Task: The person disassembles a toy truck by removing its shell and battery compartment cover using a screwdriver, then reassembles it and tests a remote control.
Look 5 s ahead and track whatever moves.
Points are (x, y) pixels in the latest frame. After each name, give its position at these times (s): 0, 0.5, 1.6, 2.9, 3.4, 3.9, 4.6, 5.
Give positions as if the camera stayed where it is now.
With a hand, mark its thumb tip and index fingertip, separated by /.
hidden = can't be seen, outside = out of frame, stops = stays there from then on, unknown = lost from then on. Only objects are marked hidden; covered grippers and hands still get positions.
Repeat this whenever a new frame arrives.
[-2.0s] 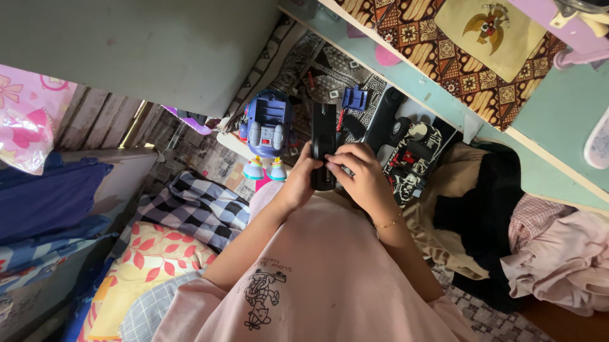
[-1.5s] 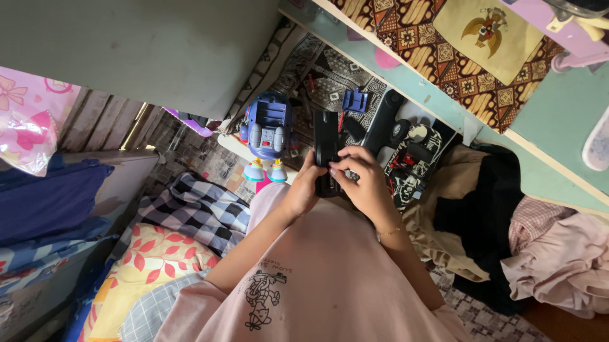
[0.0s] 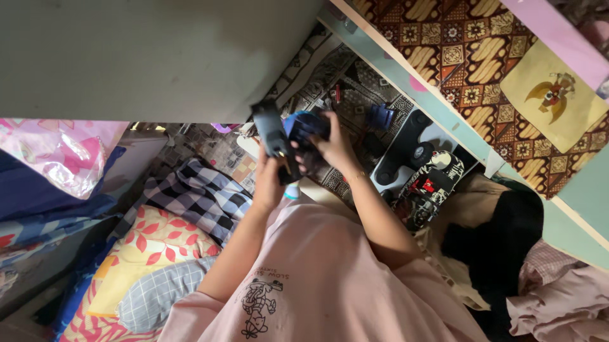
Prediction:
black remote control: (275, 141) (284, 139) (334, 152) (384, 180) (371, 169) (368, 176) (374, 179) (378, 181)
blue toy robot: (306, 138) (320, 152) (305, 152) stops
black remote battery cover: hidden hidden hidden hidden hidden hidden (391, 198) (381, 211)
small battery: hidden (290, 165) (335, 178) (382, 203) (369, 191) (365, 200) (369, 205) hidden
small battery: hidden hidden (368, 154) (377, 203) (364, 189) (360, 199) (365, 204) hidden
left hand: (279, 158)/(276, 135) (288, 161)/(286, 134) (323, 171)/(338, 141) (371, 207)/(386, 172) (370, 196)/(372, 164) (361, 203)/(366, 163) (361, 198)/(377, 168) (364, 198)/(378, 167)
right hand: (312, 137)/(321, 115) (331, 131)/(346, 118) (374, 153)/(373, 136) (373, 210)/(398, 188) (424, 181)/(420, 171) (373, 160)/(379, 157) (402, 198)/(409, 176) (383, 211)/(383, 194)

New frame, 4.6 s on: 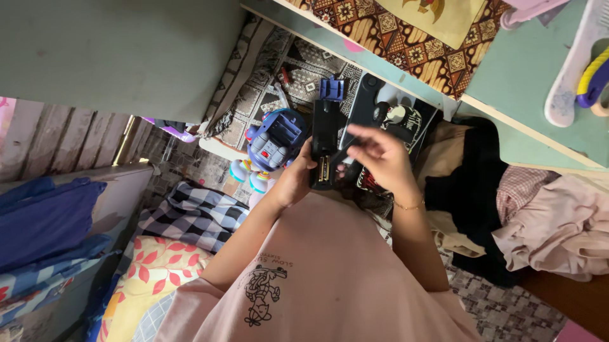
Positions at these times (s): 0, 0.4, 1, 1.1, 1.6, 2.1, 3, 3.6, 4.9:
black remote control: (324, 143) (330, 144) (332, 144) (332, 144) (338, 145) (331, 143) (352, 151) (308, 126) (237, 103)
black toy monster truck: (395, 138) (395, 138) (395, 138) (395, 138) (395, 138) (395, 138) (395, 138) (395, 138) (333, 134)
black remote battery cover: (341, 156) (332, 169) (332, 171) (333, 171) (335, 172) (330, 171) hidden hidden hidden
left hand: (314, 164)/(327, 133) (318, 163)/(328, 133) (324, 171)/(325, 133) (325, 171)/(326, 132) (330, 167)/(329, 138) (323, 164)/(331, 129) (341, 184)/(329, 151) (306, 154)/(287, 130) (284, 149)/(261, 118)
right hand: (351, 153)/(351, 130) (334, 168)/(330, 152) (334, 172)/(340, 149) (337, 171)/(341, 153) (345, 161)/(351, 158) (341, 159)/(343, 149) (340, 149)/(375, 125) (375, 137)/(413, 118) (326, 141)/(354, 102)

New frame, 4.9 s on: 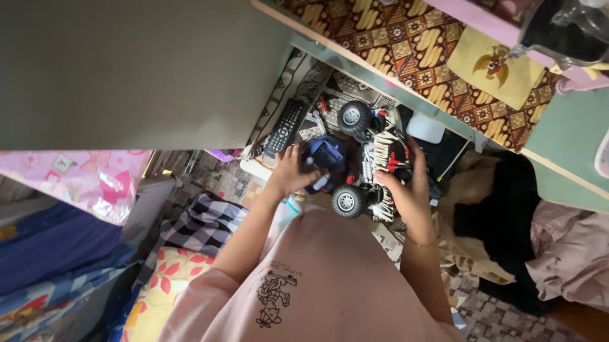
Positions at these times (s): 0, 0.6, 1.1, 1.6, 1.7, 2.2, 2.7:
blue toy robot: (319, 166) (343, 196) (340, 174) (340, 174) (340, 174) (340, 174) (360, 181)
black toy monster truck: (379, 163) (336, 138) (293, 120) (281, 128) stops
left hand: (325, 174)/(301, 143) (326, 191)/(334, 160) (266, 164)/(252, 151) (270, 153)/(240, 153) (268, 151)/(242, 153) (317, 176)/(301, 157) (350, 209)/(344, 159)
right hand: (377, 173)/(405, 137) (337, 143)/(353, 113) (279, 131)/(319, 105) (301, 130)/(312, 117) (319, 123)/(325, 114) (341, 126)/(344, 123) (370, 123)/(386, 109)

